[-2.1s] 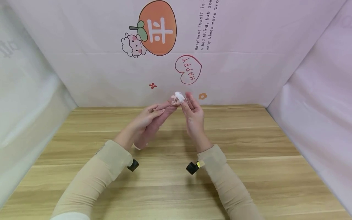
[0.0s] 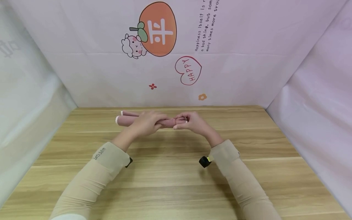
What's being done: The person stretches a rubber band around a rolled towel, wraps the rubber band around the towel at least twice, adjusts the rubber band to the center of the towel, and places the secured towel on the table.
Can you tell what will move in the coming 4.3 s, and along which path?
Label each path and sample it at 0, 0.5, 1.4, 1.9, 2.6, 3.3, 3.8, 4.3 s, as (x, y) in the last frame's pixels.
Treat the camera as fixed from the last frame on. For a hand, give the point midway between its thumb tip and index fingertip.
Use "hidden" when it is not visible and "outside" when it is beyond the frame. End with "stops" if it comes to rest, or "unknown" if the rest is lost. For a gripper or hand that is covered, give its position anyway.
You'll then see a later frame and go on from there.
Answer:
thin rubber band: (175, 122) (177, 122) (178, 119) (178, 117) (178, 114) (180, 113) (178, 108) (177, 108)
left hand: (170, 122) (173, 122) (174, 119) (173, 116) (175, 115) (174, 113) stops
right hand: (177, 124) (180, 121) (179, 117) (182, 111) (189, 109) (189, 108) (190, 109) (183, 112)

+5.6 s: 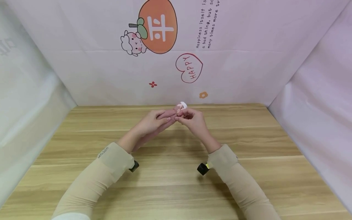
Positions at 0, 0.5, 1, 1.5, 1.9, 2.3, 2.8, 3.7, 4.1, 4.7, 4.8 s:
thin rubber band: (176, 114) (176, 114) (176, 112) (174, 113) (173, 113) (174, 112) (175, 112) (173, 113) (175, 111) (170, 105) (170, 105)
left hand: (175, 116) (177, 116) (178, 115) (177, 112) (176, 111) (176, 110) (177, 112) (175, 109) (179, 110) (173, 106) (172, 104)

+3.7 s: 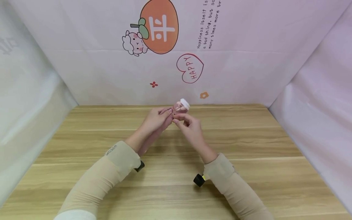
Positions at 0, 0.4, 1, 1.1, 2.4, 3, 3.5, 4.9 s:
thin rubber band: (174, 113) (176, 111) (171, 105) (171, 105) (174, 109) (175, 110) (175, 110) (176, 116)
left hand: (176, 109) (179, 110) (174, 106) (173, 104) (174, 110) (181, 116) (179, 116) (178, 118)
right hand: (177, 119) (177, 118) (175, 118) (175, 117) (183, 112) (181, 111) (182, 111) (182, 121)

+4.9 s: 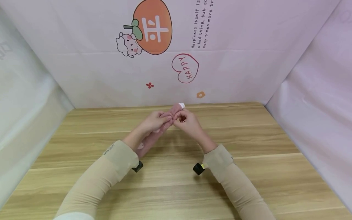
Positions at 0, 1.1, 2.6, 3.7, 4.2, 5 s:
rolled pink towel: (157, 131) (158, 131) (158, 129) (157, 131) (157, 130) (165, 133)

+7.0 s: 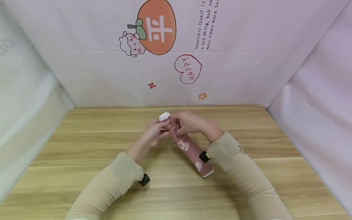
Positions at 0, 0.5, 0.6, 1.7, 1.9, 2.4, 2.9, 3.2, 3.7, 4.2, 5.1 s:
rolled pink towel: (185, 144) (182, 143) (181, 142) (178, 141) (179, 141) (180, 137) (182, 135) (181, 133) (181, 128) (181, 133) (180, 137)
thin rubber band: (173, 126) (170, 126) (169, 126) (168, 127) (168, 128) (171, 127) (170, 128) (170, 125) (167, 126) (166, 128) (165, 130)
left hand: (174, 121) (172, 119) (171, 119) (166, 117) (166, 117) (164, 117) (164, 120) (166, 121) (166, 119) (165, 121) (163, 124)
right hand: (181, 129) (178, 127) (178, 127) (176, 128) (175, 128) (177, 127) (177, 127) (177, 125) (173, 126) (171, 130) (168, 128)

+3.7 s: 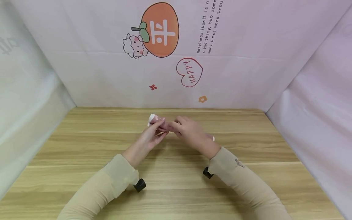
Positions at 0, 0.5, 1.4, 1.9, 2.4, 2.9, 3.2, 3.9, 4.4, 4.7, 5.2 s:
rolled pink towel: (181, 130) (181, 135) (180, 138) (181, 139) (180, 138) (178, 138) (178, 138) (179, 140) (178, 141) (178, 139) (178, 133)
thin rubber band: (168, 127) (167, 129) (165, 131) (170, 133) (172, 133) (172, 133) (172, 133) (173, 134) (171, 134) (169, 132) (170, 127)
right hand: (174, 128) (172, 131) (169, 130) (172, 133) (176, 133) (177, 136) (178, 136) (177, 135) (175, 132) (175, 131) (175, 127)

